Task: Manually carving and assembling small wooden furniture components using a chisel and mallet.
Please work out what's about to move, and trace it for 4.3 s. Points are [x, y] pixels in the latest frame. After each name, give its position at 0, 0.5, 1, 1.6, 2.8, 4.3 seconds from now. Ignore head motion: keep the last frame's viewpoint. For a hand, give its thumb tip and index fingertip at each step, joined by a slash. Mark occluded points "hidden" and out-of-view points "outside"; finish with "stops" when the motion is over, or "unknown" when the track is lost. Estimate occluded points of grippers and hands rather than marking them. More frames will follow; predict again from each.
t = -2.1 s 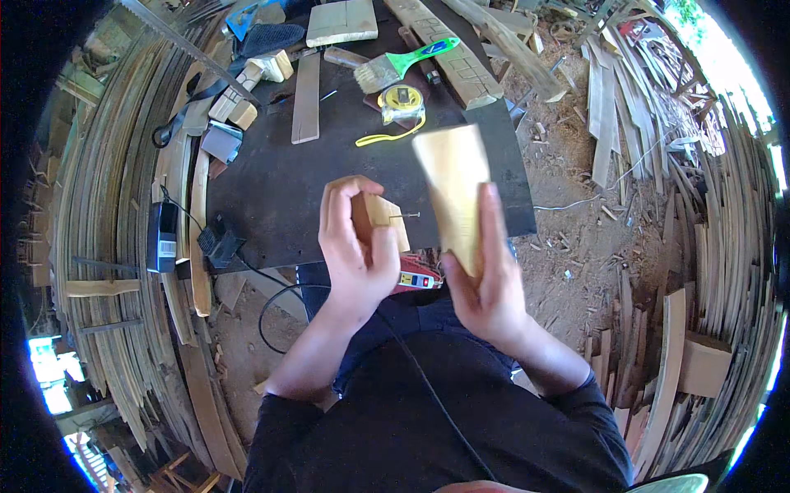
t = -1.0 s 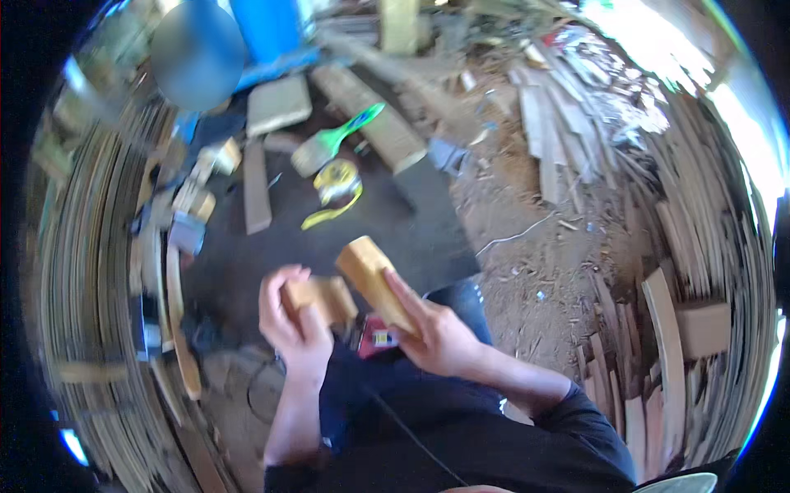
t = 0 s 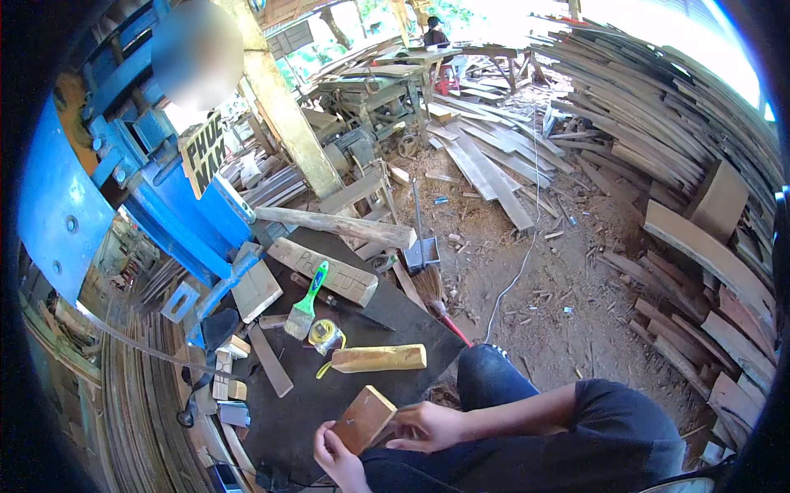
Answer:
rectangular wooden block with a nail: [364, 419] [414, 364] [437, 339] [416, 382] [408, 375] [415, 372]
curved yellowish wooden furniture leg: [379, 359] [379, 359] [383, 366] [390, 382] [391, 378] [392, 374]
left hand: [328, 433]/[332, 428] [377, 403]/[367, 385] [403, 381]/[390, 350] [400, 390]/[402, 359] [391, 385]/[394, 359] [418, 379]/[400, 361]
right hand: [394, 449]/[383, 428] [424, 391]/[417, 344] [442, 372]/[431, 312] [430, 399]/[407, 354] [428, 380]/[404, 362] [421, 396]/[407, 351]

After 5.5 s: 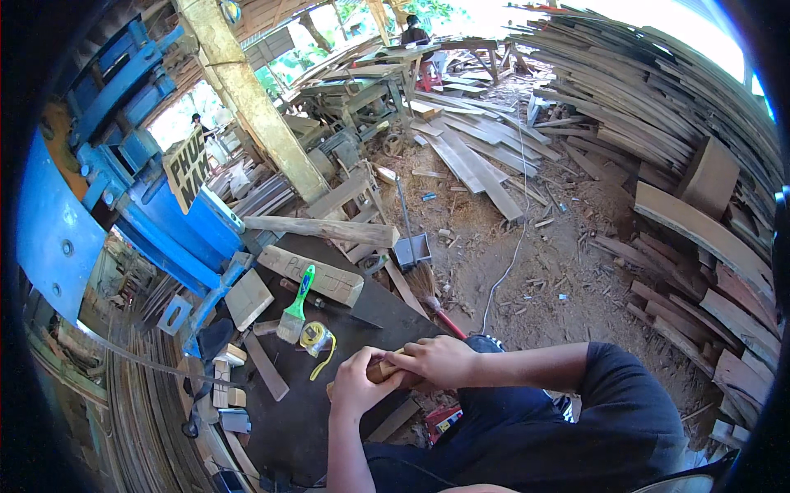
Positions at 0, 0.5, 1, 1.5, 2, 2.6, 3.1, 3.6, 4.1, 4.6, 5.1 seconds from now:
rectangular wooden block with a nail: [395, 370] [399, 366] [402, 364] [399, 363] [396, 367] [396, 362] [397, 350] [399, 359] [404, 371] [402, 360] [402, 363]
curved yellowish wooden furniture leg: [375, 373] [378, 371] [381, 373] [378, 372] [370, 369] [369, 372] [372, 369] [374, 373] [371, 376] [368, 371] [359, 380]
left hand: [404, 373]/[383, 356] [408, 371]/[385, 357] [411, 370]/[386, 357] [407, 364]/[381, 357] [395, 359]/[374, 360] [386, 353]/[373, 360] [386, 374]/[379, 361] [381, 373]/[382, 360] [376, 391]/[363, 366] [380, 383]/[361, 363] [355, 389]/[334, 357]
right hand: [415, 385]/[381, 354] [419, 387]/[392, 354] [418, 389]/[396, 352] [410, 388]/[396, 349] [401, 387]/[394, 349] [403, 385]/[394, 340] [407, 376]/[390, 332] [405, 388]/[394, 342] [416, 386]/[404, 349] stops

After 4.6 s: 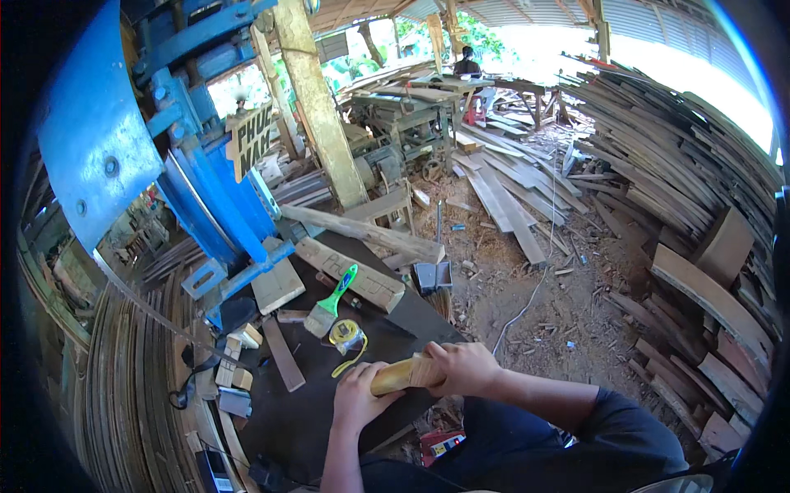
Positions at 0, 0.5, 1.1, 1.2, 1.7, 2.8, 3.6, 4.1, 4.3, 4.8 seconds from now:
rectangular wooden block with a nail: [427, 372] [427, 376] [446, 381] [450, 382] hidden [441, 375] [443, 365] [443, 355] [449, 360] [462, 362]
curved yellowish wooden furniture leg: [391, 378] [385, 384] hidden hidden hidden [408, 384] [406, 386] [414, 382] stops
left hand: [401, 392]/[386, 368] [379, 392]/[367, 357] [270, 325]/[207, 271] [302, 320]/[258, 271] [384, 353]/[260, 278] [411, 392]/[409, 369] [416, 394]/[405, 373] stops
right hand: [431, 391]/[433, 353] [434, 394]/[431, 357] [440, 386]/[433, 354] [440, 387]/[433, 355] [441, 386]/[435, 352] [447, 398]/[441, 357] [449, 386]/[443, 346] [447, 364]/[446, 351] [447, 365]/[447, 356] [451, 360]/[448, 362]

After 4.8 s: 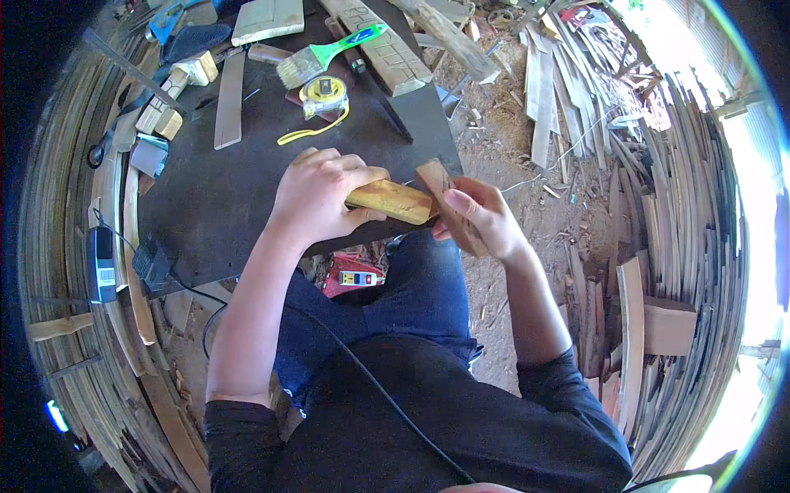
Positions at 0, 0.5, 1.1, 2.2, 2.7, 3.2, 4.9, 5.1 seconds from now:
rectangular wooden block with a nail: [449, 207] [440, 206] [329, 206] [421, 125] [451, 136] [419, 159] [368, 207] [450, 224]
curved yellowish wooden furniture leg: [383, 200] [388, 181] [259, 187] [367, 189] [373, 176] [348, 197] [296, 178] [312, 181]
left hand: [377, 213]/[382, 176] [371, 197]/[380, 164] [303, 206]/[279, 152] [425, 189]/[420, 159] [425, 183]/[415, 144] [390, 219]/[373, 182] [256, 143]/[295, 146] [262, 144]/[308, 146]
right hand: [443, 197]/[430, 196] [434, 196]/[439, 194] [352, 249]/[342, 136] [428, 191]/[404, 90] [444, 173]/[430, 88] [420, 199]/[405, 119] [350, 271]/[385, 161] [368, 309]/[435, 143]

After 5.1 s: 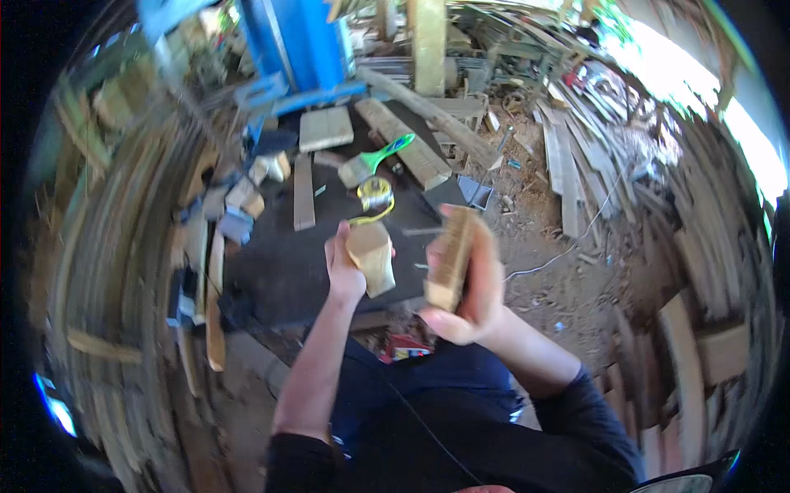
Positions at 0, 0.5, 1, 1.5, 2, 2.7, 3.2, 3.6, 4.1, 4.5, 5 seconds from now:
rectangular wooden block with a nail: [452, 256] [440, 269] [433, 266] [406, 306] [405, 346] [398, 340] [409, 335] [414, 326] [407, 321] [407, 318] [421, 324]
curved yellowish wooden furniture leg: [372, 256] [337, 268] [348, 272] stops
left hand: [336, 228]/[368, 232] [371, 240]/[362, 245] [428, 301]/[410, 294] [402, 341]/[374, 331] [365, 345]/[354, 334] [358, 334]/[352, 329] [367, 320]/[365, 311] [385, 317]/[381, 299] [363, 303]/[378, 277] [369, 297]/[385, 281] [387, 302]/[401, 291]
right hand: [407, 312]/[439, 213] [468, 239]/[421, 238] [456, 273]/[412, 262] [426, 343]/[381, 291] [426, 362]/[369, 303] [419, 362]/[368, 309] [413, 367]/[397, 295] [409, 367]/[418, 283] [395, 363]/[426, 277] [395, 362]/[427, 278] [411, 359]/[437, 283]

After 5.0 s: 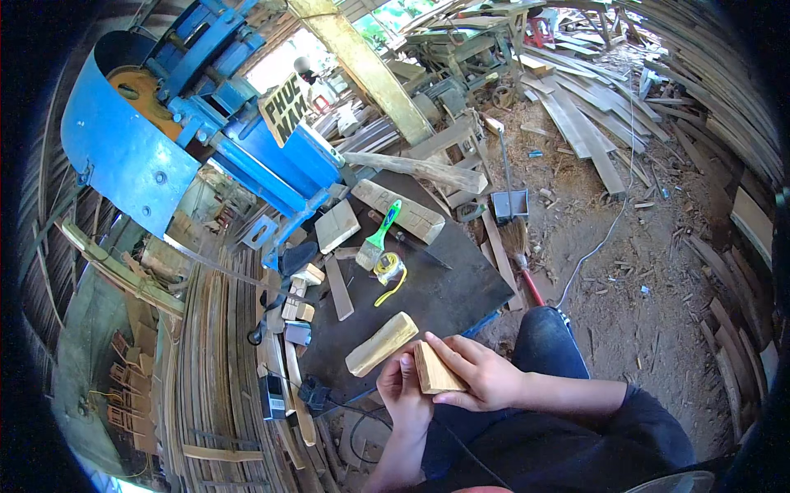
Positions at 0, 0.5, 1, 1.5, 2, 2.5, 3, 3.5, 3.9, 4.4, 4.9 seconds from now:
rectangular wooden block with a nail: [437, 370] [438, 354] [432, 325] [412, 314] [433, 306] [421, 328] [409, 338] [397, 337] [382, 316] [402, 338] [391, 346]
curved yellowish wooden furniture leg: [381, 344] [381, 344] [381, 344] [399, 340] [396, 338] [397, 337] [392, 336] [383, 356] [395, 343] [399, 336] [414, 315]
left hand: [402, 360]/[416, 346] [409, 349]/[410, 334] [391, 345]/[386, 332] [407, 345]/[388, 330] [408, 342]/[388, 328] [409, 342]/[389, 327] [405, 346]/[390, 332] [397, 370]/[371, 350] [409, 352]/[383, 337] [408, 363]/[385, 344] [406, 368]/[388, 355]
right hand: [435, 402]/[433, 332] [439, 386]/[427, 320] [439, 356]/[423, 301] [419, 333]/[394, 295] [410, 304]/[414, 290] [401, 324]/[404, 296] [390, 335]/[402, 313] [387, 338]/[404, 328] [372, 328]/[387, 319] [383, 335]/[384, 318] [385, 356]/[380, 334]

